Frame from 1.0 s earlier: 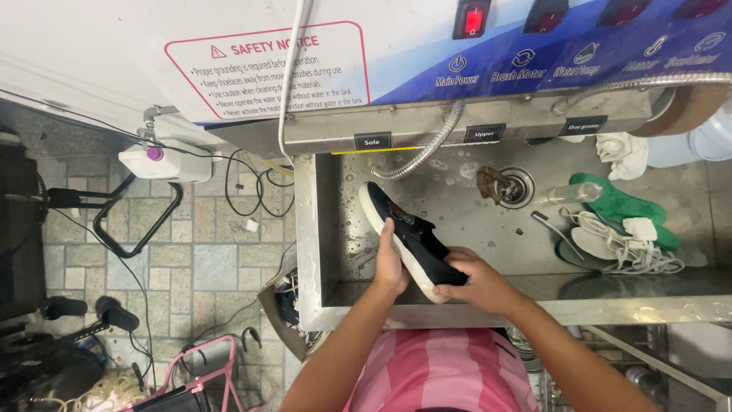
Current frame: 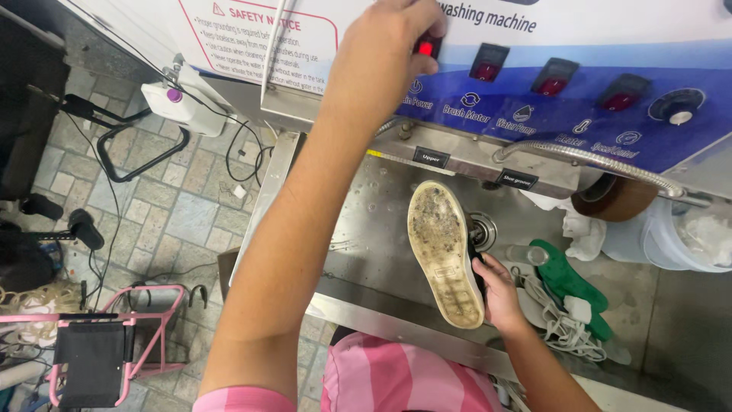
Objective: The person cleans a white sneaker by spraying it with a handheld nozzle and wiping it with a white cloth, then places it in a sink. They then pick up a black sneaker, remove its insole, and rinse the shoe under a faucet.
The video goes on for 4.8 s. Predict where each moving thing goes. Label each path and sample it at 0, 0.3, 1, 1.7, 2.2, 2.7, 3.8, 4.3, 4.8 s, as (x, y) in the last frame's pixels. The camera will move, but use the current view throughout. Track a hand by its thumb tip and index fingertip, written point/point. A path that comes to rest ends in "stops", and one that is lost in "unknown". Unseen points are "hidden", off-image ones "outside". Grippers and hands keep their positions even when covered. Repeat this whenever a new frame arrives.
black sneaker with cream sole: (446, 254) (446, 253) (408, 261) (417, 262) (376, 233) (370, 195) (363, 181) stops
left hand: (435, 64)/(434, 27) (434, 72)/(438, 38) (460, 77)/(460, 46) (545, 59)/(553, 33) (316, 163)/(335, 181) (361, 126)/(389, 132) unknown
right hand: (477, 262)/(468, 255) (475, 258)/(466, 253) (431, 266)/(424, 265) (440, 270)/(434, 270) (400, 235)/(385, 233) (375, 196)/(385, 181) (375, 187)/(375, 176) (386, 165)/(382, 161) (383, 162)/(379, 158)

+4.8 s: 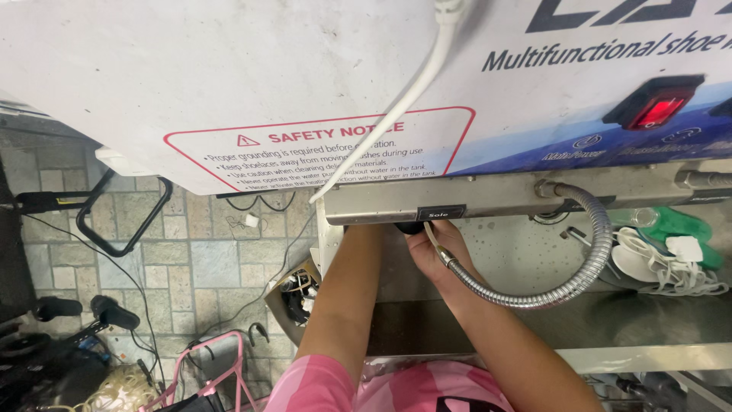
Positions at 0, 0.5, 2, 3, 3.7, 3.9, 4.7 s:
black sneaker with cream sole: (409, 228) (433, 240) (470, 218) (477, 223) (466, 227) (466, 225) (472, 294)
right hand: (432, 202)/(424, 198) (476, 245)/(445, 227) (521, 195)/(511, 182) (528, 200)/(513, 183) (516, 209)/(508, 195) (521, 209)/(510, 193) (569, 296)/(544, 269)

